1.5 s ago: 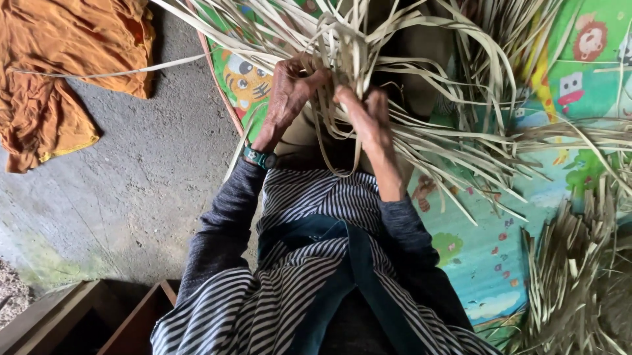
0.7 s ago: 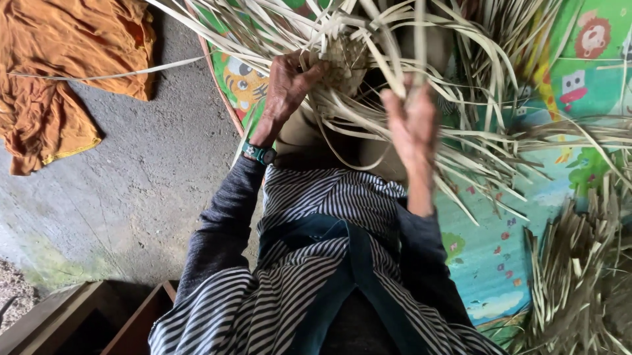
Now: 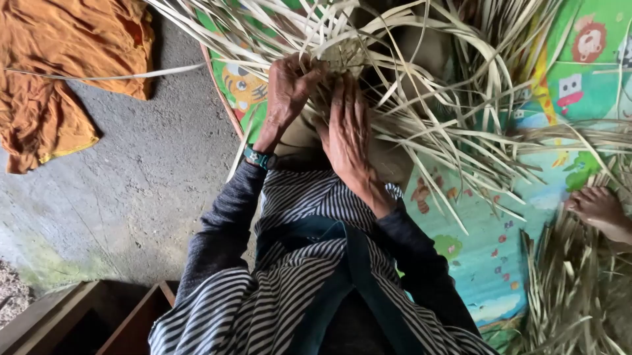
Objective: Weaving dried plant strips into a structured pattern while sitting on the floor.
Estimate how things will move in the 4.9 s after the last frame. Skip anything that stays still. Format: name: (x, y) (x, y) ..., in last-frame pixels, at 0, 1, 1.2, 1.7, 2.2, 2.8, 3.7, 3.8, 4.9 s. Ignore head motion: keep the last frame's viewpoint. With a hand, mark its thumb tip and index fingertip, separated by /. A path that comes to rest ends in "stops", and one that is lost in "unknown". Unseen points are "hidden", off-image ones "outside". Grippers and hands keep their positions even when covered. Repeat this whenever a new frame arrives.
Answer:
woven piece of dried plant strips with long loose ends: (342, 59) (335, 57) (338, 55) (332, 57) (328, 65) (335, 68) (319, 60) stops
left hand: (323, 68)/(323, 76) (238, 7)/(246, 11) (221, 10)/outside (303, 67)/(294, 79) (312, 70)/(302, 61) (294, 72)/(279, 46) (279, 67)/(268, 85) (283, 69)/(274, 89) (289, 76)/(295, 79)
right hand: (313, 119)/(340, 80) (314, 108)/(327, 77) (313, 111)/(328, 76) (299, 119)/(324, 80) (321, 72)/(312, 49) (247, 134)/(252, 136) (330, 68)/(315, 50) (331, 67)/(316, 51) (288, 61)/(297, 69)

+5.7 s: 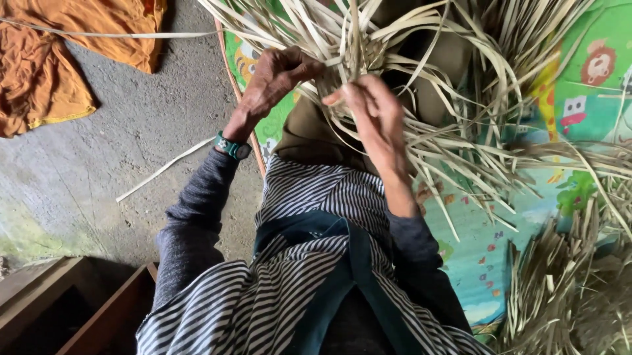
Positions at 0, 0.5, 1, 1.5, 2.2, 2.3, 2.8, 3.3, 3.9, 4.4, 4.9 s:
woven piece of dried plant strips with long loose ends: (354, 57) (355, 61) (357, 61) (352, 64) (348, 69) (353, 68) stops
left hand: (318, 69)/(319, 71) (330, 77)/(332, 75) (326, 76)/(328, 79) (328, 78)/(322, 83) (327, 74)/(325, 77) (324, 76)/(326, 75) (333, 72)/(331, 76) (335, 75)/(335, 76) (342, 85)/(336, 81) (342, 82)/(339, 78) (331, 74)/(329, 84)
right hand: (346, 91)/(339, 89) (335, 97)/(353, 108) (325, 72)/(323, 73) (338, 46)/(343, 48) (359, 80)/(352, 67) (355, 105)/(349, 108) (350, 104)/(351, 99) (334, 89)/(360, 104) (341, 55)/(337, 62) (351, 76)/(365, 40) (357, 103)/(354, 87)

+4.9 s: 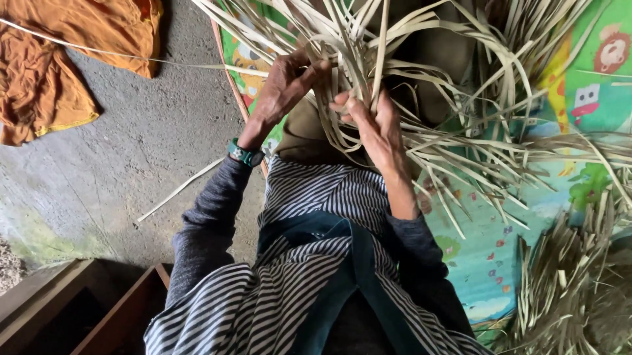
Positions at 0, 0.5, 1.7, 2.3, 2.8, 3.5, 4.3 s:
woven piece of dried plant strips with long loose ends: (348, 65) (350, 63) (355, 62) (352, 61) (349, 66) (355, 66) (364, 60)
left hand: (325, 70)/(324, 80) (337, 70)/(335, 73) (338, 91)/(350, 64) (343, 75)/(345, 60) (344, 71)/(345, 57) (343, 76)/(346, 67) (341, 64)/(348, 45)
right hand: (352, 99)/(350, 82) (366, 87)/(393, 58) (361, 65)/(353, 73) (350, 65)/(367, 88) (373, 73)/(365, 72) (438, 131)/(463, 114) (628, 223)/outside

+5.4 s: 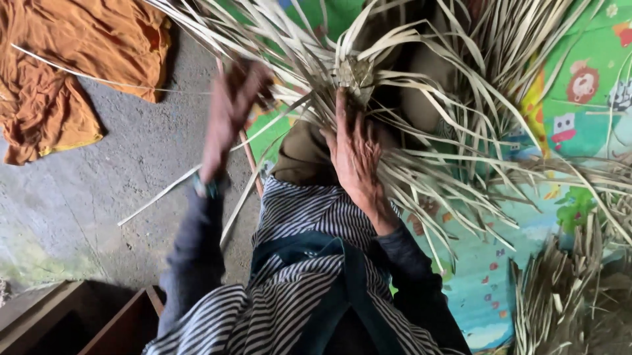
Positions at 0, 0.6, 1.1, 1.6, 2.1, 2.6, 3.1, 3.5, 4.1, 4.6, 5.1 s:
left hand: (269, 64)/(259, 57) (329, 76)/(328, 102) (335, 82)/(329, 74) (333, 77)/(286, 48) (314, 91)/(289, 70) (314, 89)/(308, 86) (307, 92)/(312, 92) (314, 93)/(316, 99) (313, 92)/(314, 94) (317, 100)/(322, 97) (328, 101)/(321, 105)
right hand: (322, 130)/(340, 87) (318, 128)/(340, 91) (351, 80)/(340, 70) (326, 64)/(330, 72) (332, 61)/(329, 59) (328, 74)/(329, 73) (315, 68)/(330, 84) (316, 61)/(315, 63) (357, 117)/(351, 112) (331, 114)/(339, 114) (320, 69)/(322, 83)

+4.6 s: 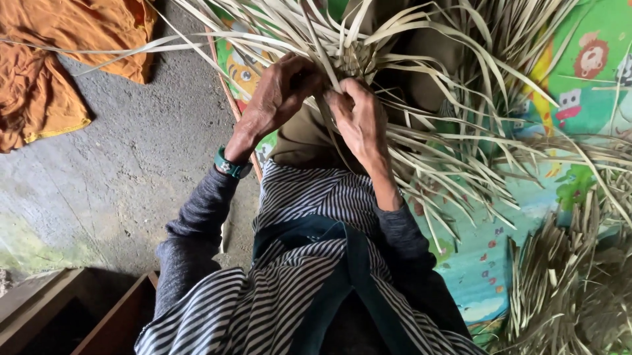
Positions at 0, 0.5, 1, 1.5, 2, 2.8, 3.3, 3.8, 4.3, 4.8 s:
left hand: (316, 82)/(320, 79) (327, 83)/(320, 87) (319, 81)/(321, 80) (319, 72)/(314, 87) (326, 71)/(321, 76) (328, 74)/(321, 84) (326, 70)/(322, 76) (328, 70)/(324, 77) (326, 63)/(327, 70) (332, 69)/(321, 79)
right hand: (331, 97)/(339, 97) (317, 47)/(320, 63) (329, 65)/(339, 66) (341, 103)/(337, 108) (339, 99)/(344, 100) (333, 63)/(333, 61) (330, 54)/(333, 58) (343, 5)/outside (357, 95)/(350, 94) (338, 93)/(362, 115)

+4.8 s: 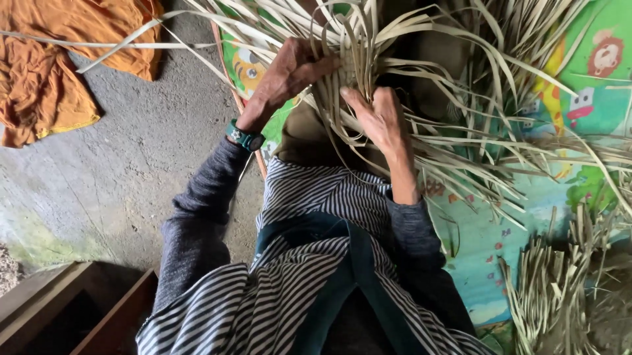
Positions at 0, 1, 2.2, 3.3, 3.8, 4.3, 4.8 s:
left hand: (338, 66)/(327, 77) (342, 72)/(347, 66) (346, 60)/(345, 71) outside (329, 68)/(325, 76) (333, 64)/(323, 58) (338, 54)/(311, 21)
right hand: (344, 91)/(368, 114) (347, 65)/(352, 62) (470, 74)/(610, 55) (323, 118)/(348, 78) (336, 119)/(347, 84) (344, 83)/(346, 68) (345, 51)/(344, 45)

